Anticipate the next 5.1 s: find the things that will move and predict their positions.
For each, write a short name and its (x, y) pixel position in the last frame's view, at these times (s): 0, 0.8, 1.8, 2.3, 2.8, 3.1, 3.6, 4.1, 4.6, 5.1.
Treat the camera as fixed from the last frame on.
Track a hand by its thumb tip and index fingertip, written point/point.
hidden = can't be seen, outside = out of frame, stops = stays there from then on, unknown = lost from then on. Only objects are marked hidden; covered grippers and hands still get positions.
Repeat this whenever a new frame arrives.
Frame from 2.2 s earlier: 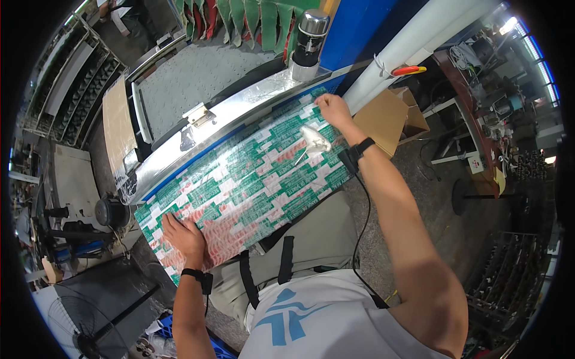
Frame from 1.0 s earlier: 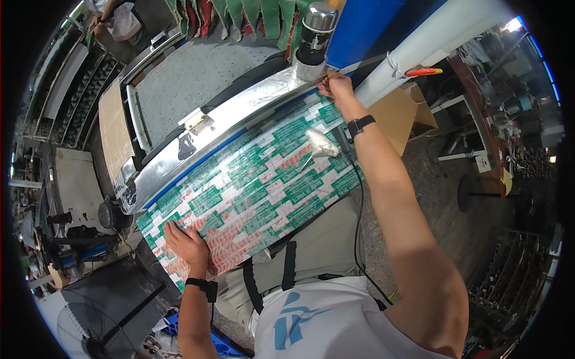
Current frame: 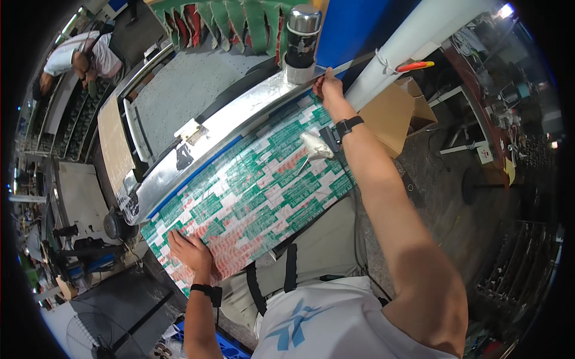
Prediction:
small white cloth wad: (315, 146) (315, 146) (291, 190) (292, 188) (288, 189) (297, 186) stops
left hand: (190, 237)/(173, 230) (199, 224)/(182, 217) (196, 229)/(178, 225) (196, 230)/(179, 225) (194, 232)/(176, 227) (200, 228)/(181, 223) (198, 227)/(179, 224) unknown
right hand: (328, 68)/(320, 80) (358, 85)/(362, 73) (307, 160)/(310, 145) (308, 160)/(312, 145) (305, 161)/(308, 147) (312, 157)/(316, 143) (312, 154)/(315, 141) stops

